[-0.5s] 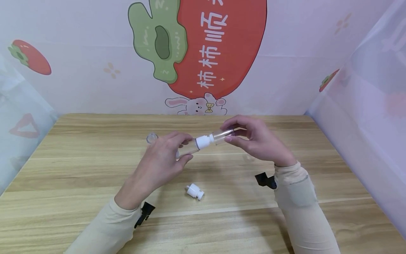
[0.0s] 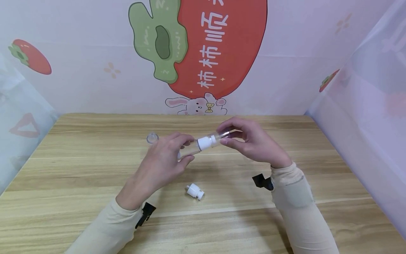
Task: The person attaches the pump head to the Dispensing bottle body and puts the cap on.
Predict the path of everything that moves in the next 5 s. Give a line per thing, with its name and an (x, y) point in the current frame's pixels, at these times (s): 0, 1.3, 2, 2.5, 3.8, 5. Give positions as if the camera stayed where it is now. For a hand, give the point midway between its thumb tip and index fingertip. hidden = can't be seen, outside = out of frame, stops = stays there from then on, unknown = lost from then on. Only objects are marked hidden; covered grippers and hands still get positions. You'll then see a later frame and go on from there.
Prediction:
clear bottle with white pump: (195, 147) (196, 147) (195, 146) (195, 146) (193, 142) (183, 139)
clear plastic cap: (219, 138) (210, 143) (208, 143) (209, 143) (206, 134) (187, 129)
left hand: (190, 151) (192, 151) (191, 151) (192, 150) (192, 145) (181, 141)
right hand: (216, 138) (207, 145) (206, 145) (206, 145) (212, 137) (213, 140)

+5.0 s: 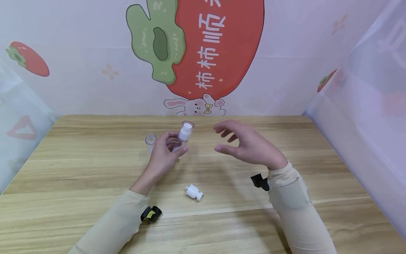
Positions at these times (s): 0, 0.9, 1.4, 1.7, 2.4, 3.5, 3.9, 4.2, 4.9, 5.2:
clear plastic cap: (186, 131) (178, 132) stops
left hand: (180, 142) (175, 142) (174, 143) (174, 144) (172, 136) (156, 120) (152, 127) (151, 134) (153, 144) (152, 144)
right hand: (212, 140) (207, 150) (206, 152) (206, 153) (205, 154) (202, 158) (199, 165) (195, 170) (190, 188) (191, 192)

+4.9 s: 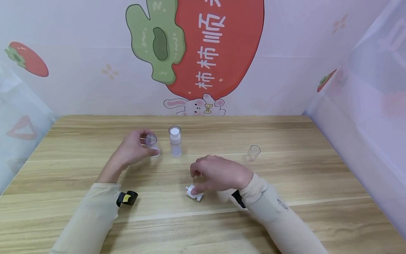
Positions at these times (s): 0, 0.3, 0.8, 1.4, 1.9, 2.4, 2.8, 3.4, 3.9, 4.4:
clear bottle body: (153, 145) (153, 145) (152, 144) (148, 126) (148, 123) (154, 125) (157, 126) (172, 137) (180, 143) (183, 146)
white pump head: (194, 193) (194, 192) (193, 192) (193, 189) (194, 184) (199, 176) (205, 166) (210, 158) (215, 150) (217, 143)
left hand: (153, 144) (152, 144) (150, 142) (148, 126) (150, 123) (153, 124) (158, 125) (172, 137) (178, 144) (182, 148)
right hand: (190, 188) (191, 192) (192, 196) (191, 193) (189, 188) (193, 181) (200, 170) (204, 161) (209, 155) (212, 148)

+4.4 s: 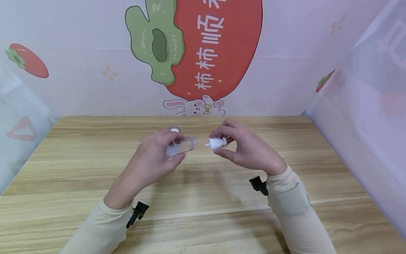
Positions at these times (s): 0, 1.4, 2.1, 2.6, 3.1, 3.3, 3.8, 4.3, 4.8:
white pump head: (216, 143) (210, 143) (207, 143) stops
left hand: (181, 149) (185, 154) (185, 154) stops
right hand: (211, 148) (204, 148) (202, 148) (202, 147) (203, 147) (202, 148) (200, 147) (202, 147) (202, 142)

